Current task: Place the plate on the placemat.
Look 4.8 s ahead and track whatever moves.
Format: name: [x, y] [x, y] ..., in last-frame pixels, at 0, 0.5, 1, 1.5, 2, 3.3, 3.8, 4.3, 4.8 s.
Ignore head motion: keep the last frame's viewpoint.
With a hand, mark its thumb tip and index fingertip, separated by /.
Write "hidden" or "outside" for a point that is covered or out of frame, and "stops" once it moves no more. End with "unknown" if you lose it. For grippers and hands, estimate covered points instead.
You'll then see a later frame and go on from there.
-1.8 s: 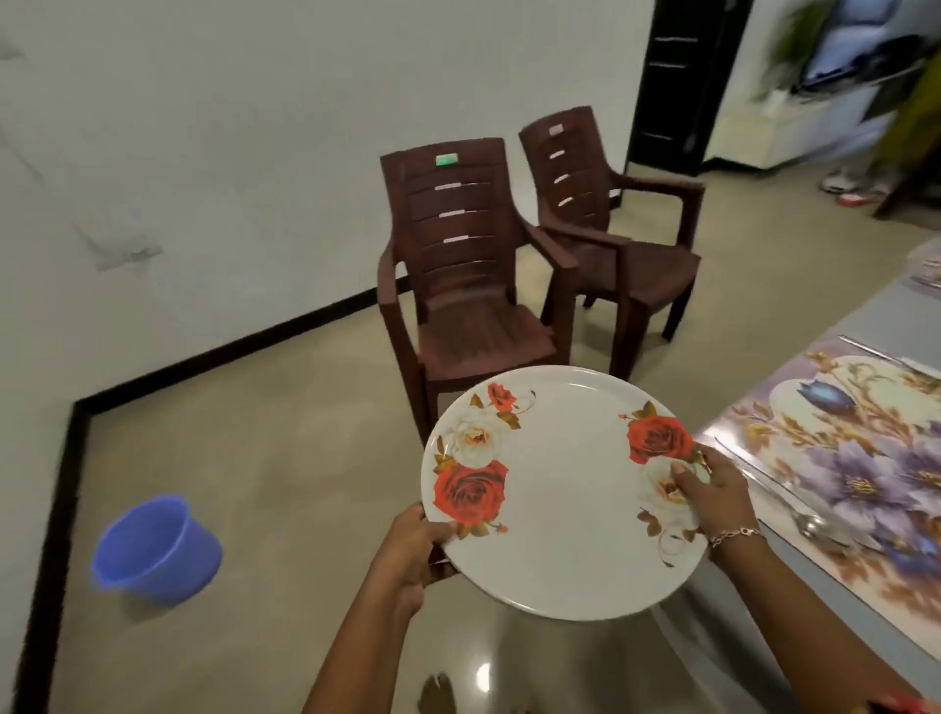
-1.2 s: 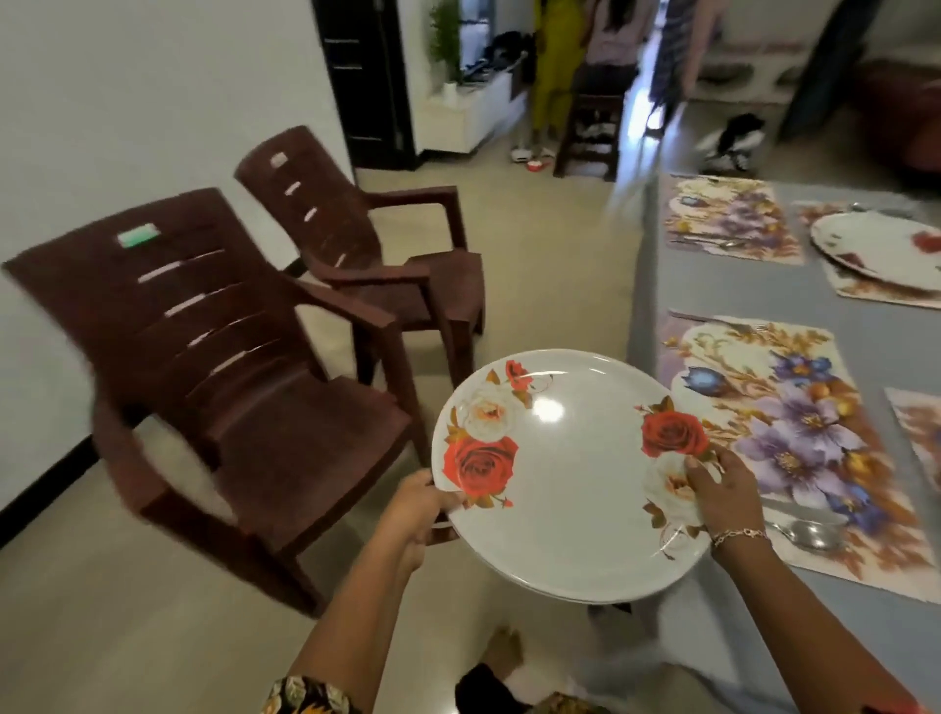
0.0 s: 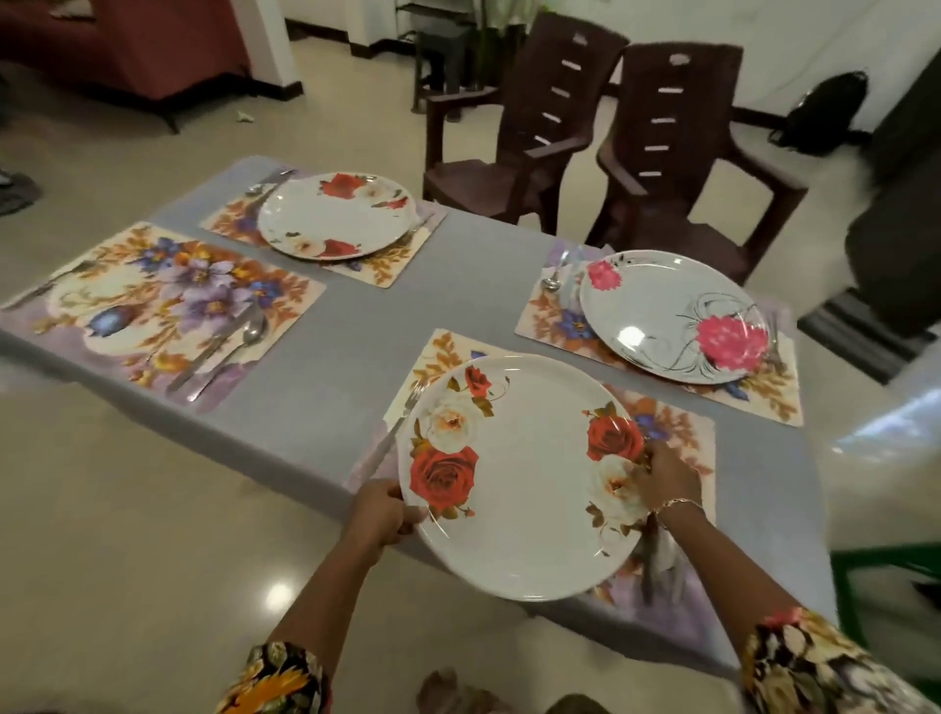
white plate with red and white roses: [526, 476] [525, 470] [523, 468] [526, 468] [534, 470] [469, 425] [271, 384] [188, 336] [186, 329]
left hand: [422, 514]/[422, 503] [436, 474]/[430, 478] [439, 474]/[433, 476] [425, 457]/[403, 446] [423, 456]/[405, 453] [352, 430]/[332, 419] [88, 398]/[81, 387] [20, 336]/[13, 326] [42, 316]/[41, 311]
right hand: [627, 464]/[641, 457] [682, 517]/[687, 488] [629, 526]/[657, 494] [669, 495]/[691, 476] [647, 494]/[661, 472] [571, 402]/[576, 399] [334, 350]/[330, 352] [237, 310]/[232, 300] [205, 302]/[243, 290]

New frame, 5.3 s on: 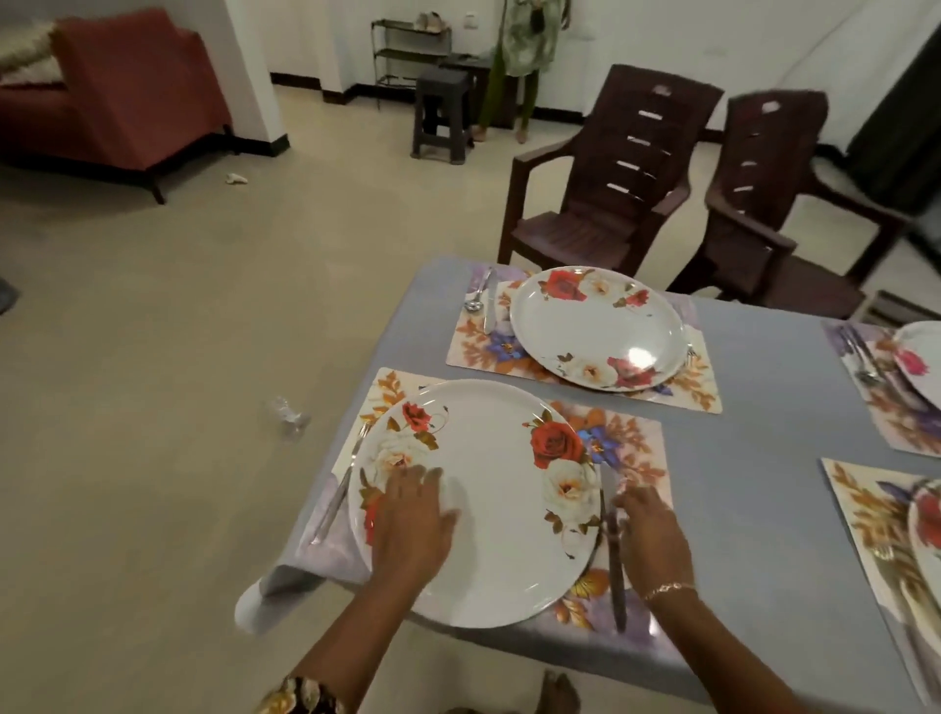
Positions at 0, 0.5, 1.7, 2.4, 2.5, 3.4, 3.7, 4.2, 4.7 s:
white plate with red and white roses: [475, 501] [469, 499] [478, 466] [478, 466] [478, 466] hidden hidden hidden hidden
white plate with red and white roses: [929, 537] [929, 537] [929, 537] [929, 537] outside outside outside outside outside
left hand: [458, 494]/[436, 455] [508, 539]/[479, 524] [609, 658]/[599, 580] outside/[872, 676] outside/[935, 633] outside/[911, 623] outside/[889, 621] outside outside
right hand: [606, 532]/[611, 499] [577, 636]/[609, 562] [710, 647]/[719, 627] outside outside outside outside outside outside

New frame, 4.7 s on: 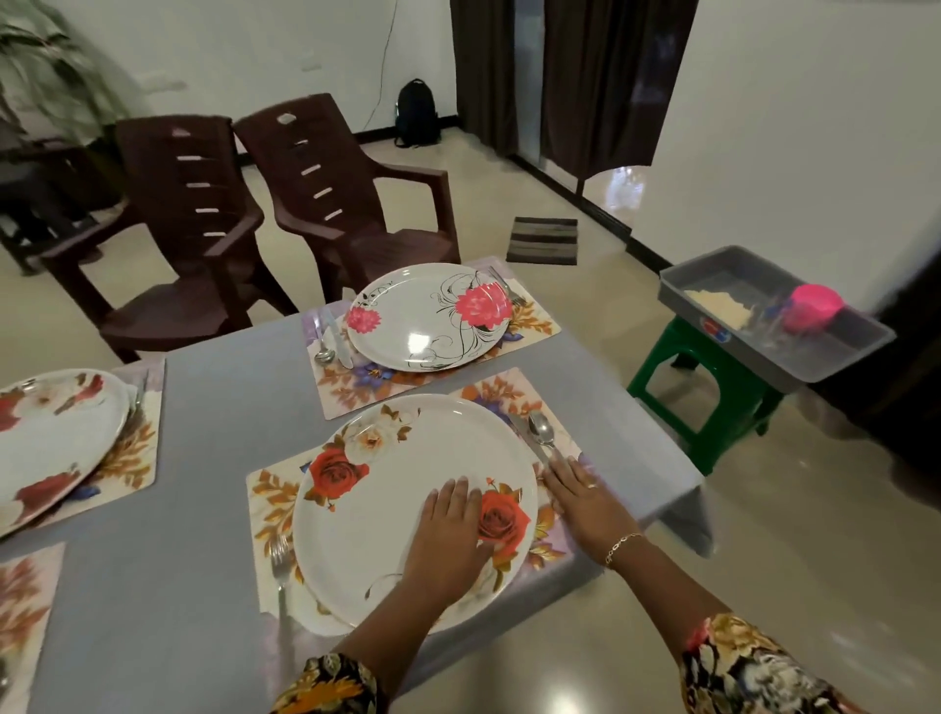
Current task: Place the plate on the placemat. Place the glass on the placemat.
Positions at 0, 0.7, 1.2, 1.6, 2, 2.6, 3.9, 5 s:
clear square drinking glass: hidden hidden hidden hidden hidden hidden [813, 295] [793, 325]
left hand: [503, 531]/[480, 474] [592, 538]/[582, 472] [592, 537]/[585, 471] [594, 550]/[578, 480] [633, 544]/[607, 521] [778, 486]/[751, 447] [788, 296]/[783, 276] [758, 318]/[770, 305]
right hand: [566, 556]/[553, 501] [574, 500]/[558, 456] [584, 494]/[562, 460] [570, 497]/[560, 452] [663, 512]/[647, 465] [829, 498]/[821, 456] [835, 311]/[837, 299] [771, 342]/[783, 335]

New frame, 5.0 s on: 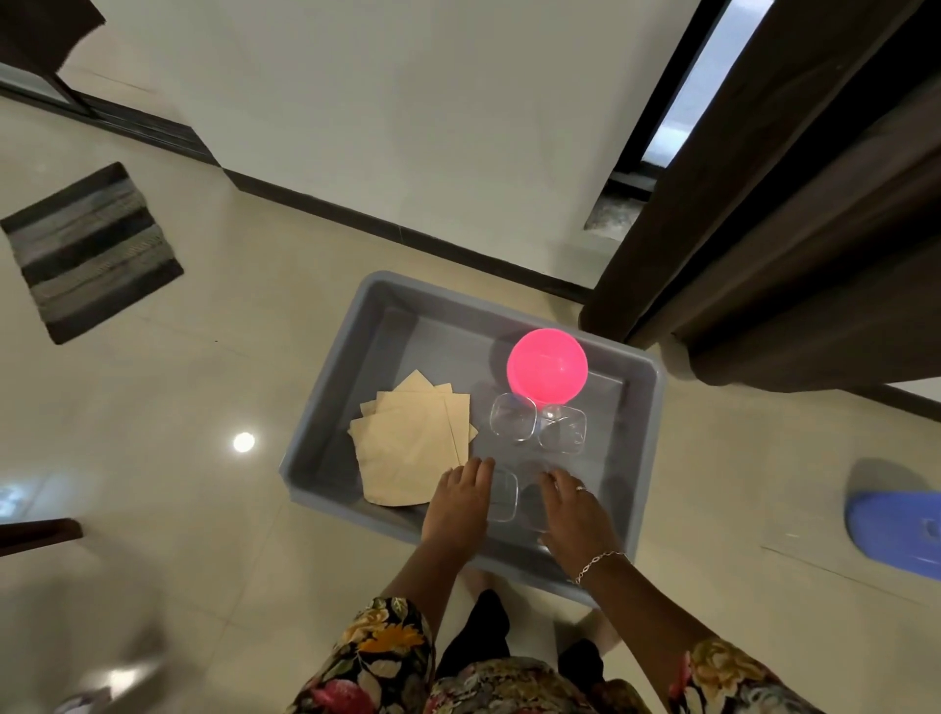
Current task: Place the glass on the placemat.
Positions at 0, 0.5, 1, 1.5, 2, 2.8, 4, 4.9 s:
clear square drinking glass: [550, 505] [555, 512] [575, 608] outside hidden hidden hidden hidden
clear square drinking glass: [498, 495] [495, 506] outside hidden hidden hidden hidden hidden
left hand: [492, 511]/[493, 450] [504, 530]/[485, 467] [506, 701]/[408, 664] unknown
right hand: [541, 599]/[543, 518] [545, 536]/[542, 473] [584, 676]/[547, 549] outside unknown

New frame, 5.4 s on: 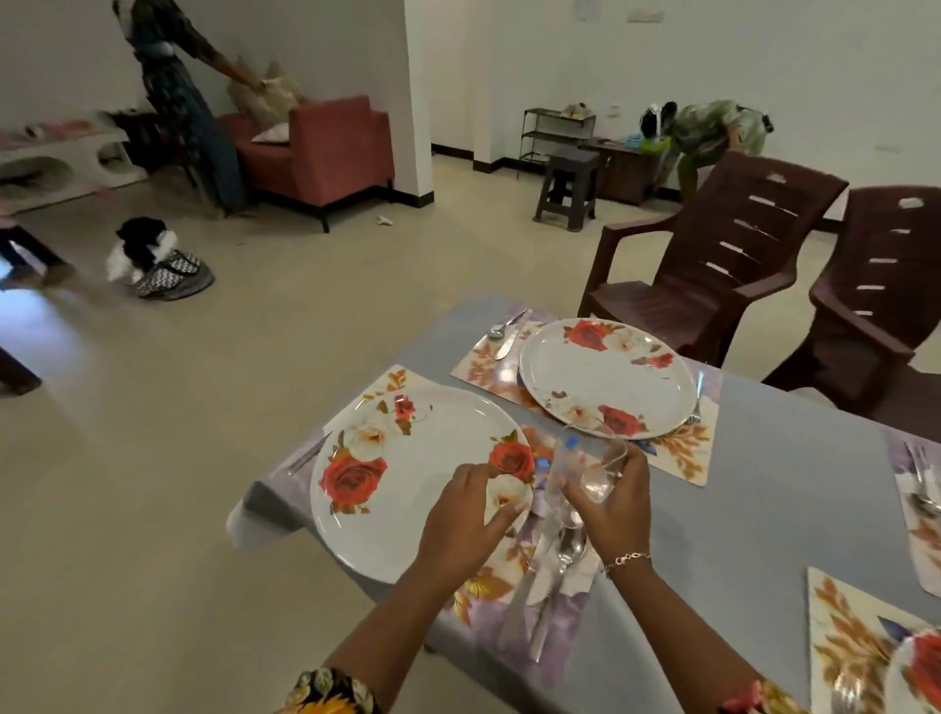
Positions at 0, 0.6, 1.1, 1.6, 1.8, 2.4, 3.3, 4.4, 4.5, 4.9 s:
clear square drinking glass: [587, 465] [579, 433] [570, 437] [562, 446] [562, 446] hidden hidden hidden hidden hidden
left hand: [521, 492]/[500, 456] [501, 444]/[495, 414] [496, 446]/[500, 415] [542, 504]/[559, 489] [635, 615]/[656, 599] unknown
right hand: [557, 478]/[605, 450] [555, 443]/[606, 428] [547, 447]/[608, 433] [612, 585]/[663, 561] [692, 713]/[750, 699] unknown

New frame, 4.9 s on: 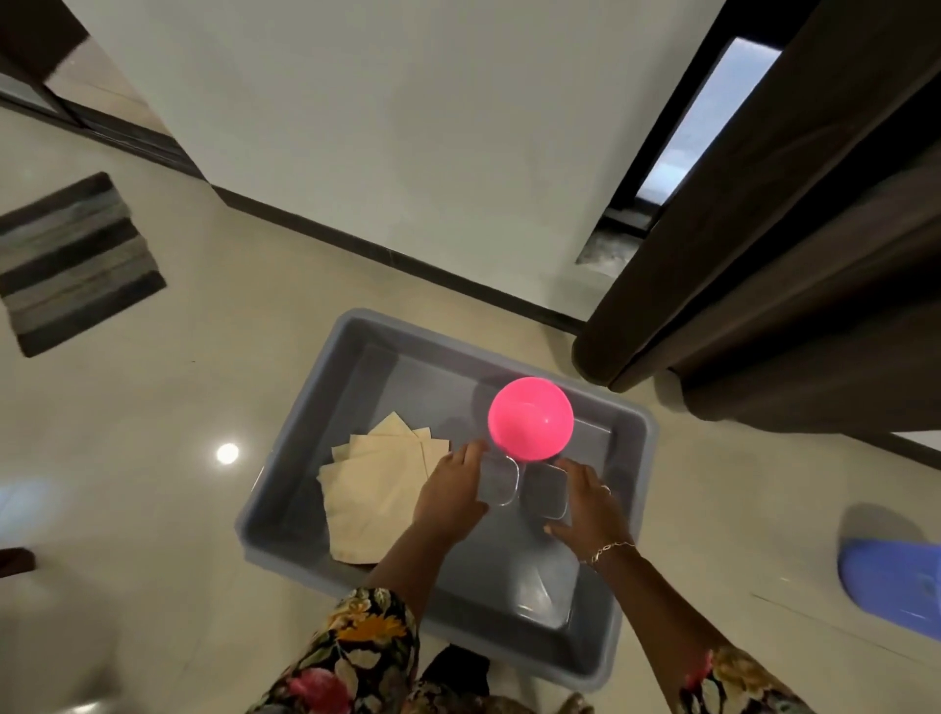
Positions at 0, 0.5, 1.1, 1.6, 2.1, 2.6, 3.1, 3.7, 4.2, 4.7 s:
clear square drinking glass: [497, 478] [486, 508] outside hidden hidden hidden hidden hidden hidden hidden
clear square drinking glass: [543, 490] [565, 523] outside outside hidden hidden hidden hidden hidden hidden
left hand: [492, 501]/[486, 442] [508, 541]/[476, 480] outside unknown
right hand: [538, 524]/[552, 458] [559, 565]/[571, 498] outside unknown

